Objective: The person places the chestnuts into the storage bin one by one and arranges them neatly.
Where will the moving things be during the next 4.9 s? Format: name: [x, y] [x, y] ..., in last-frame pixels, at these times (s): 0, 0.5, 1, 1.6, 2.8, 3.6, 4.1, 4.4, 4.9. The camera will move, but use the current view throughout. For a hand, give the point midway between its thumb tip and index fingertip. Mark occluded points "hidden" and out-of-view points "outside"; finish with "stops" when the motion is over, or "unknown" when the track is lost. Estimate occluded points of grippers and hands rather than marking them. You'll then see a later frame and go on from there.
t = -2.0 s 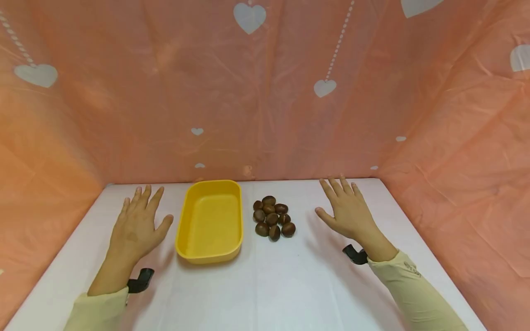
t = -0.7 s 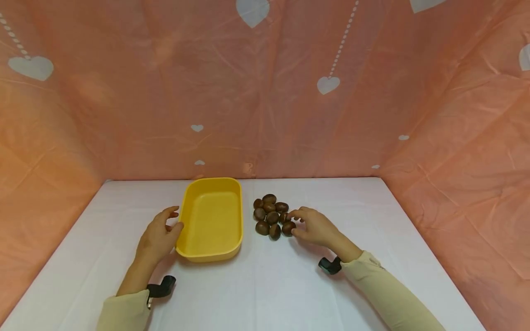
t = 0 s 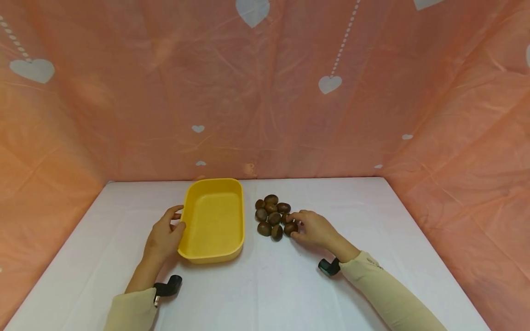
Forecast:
brown chestnut: [291, 229] [291, 229] [290, 227] [280, 220] [233, 228] [226, 236] stops
right hand: [287, 229] [287, 229] [287, 228] [274, 220] [229, 230] [221, 238] stops

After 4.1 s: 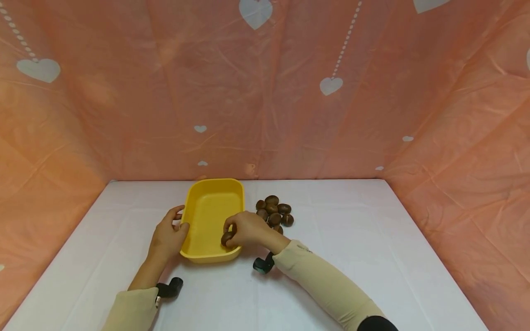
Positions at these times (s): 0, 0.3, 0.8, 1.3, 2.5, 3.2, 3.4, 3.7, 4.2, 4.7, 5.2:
right hand: [223, 241] [224, 241] [224, 241] [224, 236] [262, 223] [271, 229] [273, 232] stops

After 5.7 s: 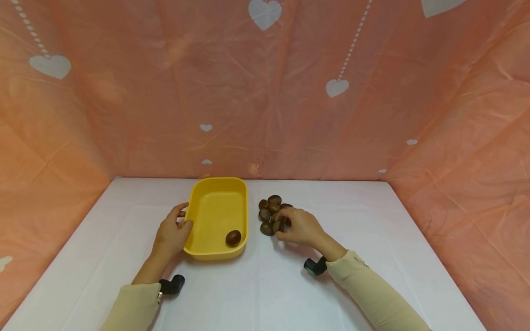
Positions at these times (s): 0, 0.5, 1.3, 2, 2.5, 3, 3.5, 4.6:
brown chestnut: [279, 226] [276, 221] [264, 214] [245, 211] [238, 214] [235, 216] [235, 219] [235, 222]
right hand: [275, 230] [270, 225] [259, 216] [241, 212] [233, 215] [229, 217] [229, 220] [230, 223]

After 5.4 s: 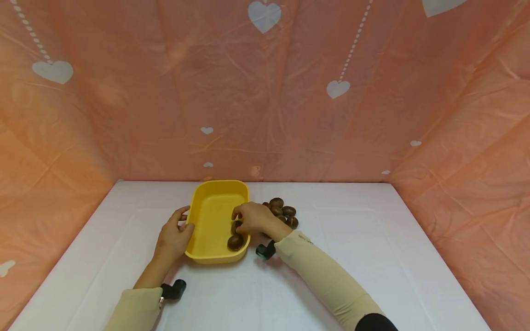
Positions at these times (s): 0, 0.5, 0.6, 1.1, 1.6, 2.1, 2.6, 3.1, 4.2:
right hand: [232, 226] [231, 221] [231, 219] [241, 215] [256, 222] [267, 230] [268, 233] [268, 232] [263, 235]

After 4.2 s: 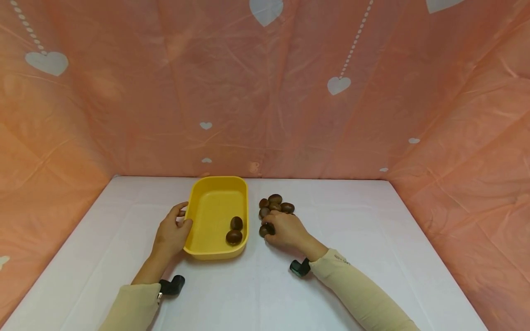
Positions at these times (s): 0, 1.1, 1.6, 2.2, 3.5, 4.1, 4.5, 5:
brown chestnut: [266, 230] [255, 211] [244, 203] [236, 204] [235, 210] stops
right hand: [262, 231] [250, 213] [239, 204] [231, 204] [231, 210] stops

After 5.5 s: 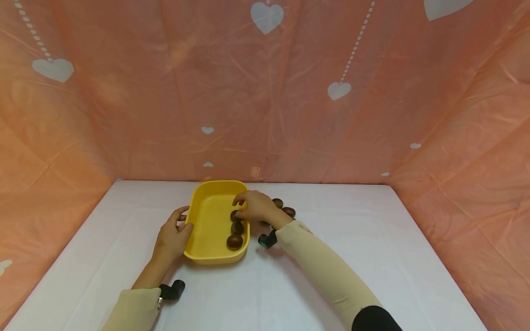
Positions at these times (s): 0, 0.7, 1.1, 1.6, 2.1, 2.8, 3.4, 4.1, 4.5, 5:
brown chestnut: hidden hidden [292, 225] [292, 225] [292, 225] [292, 223] [292, 222] [290, 217] [284, 213] [270, 205]
right hand: [231, 210] [244, 204] [256, 204] [274, 209] [284, 217] [288, 224] [288, 224] [285, 220] [278, 216] [263, 209]

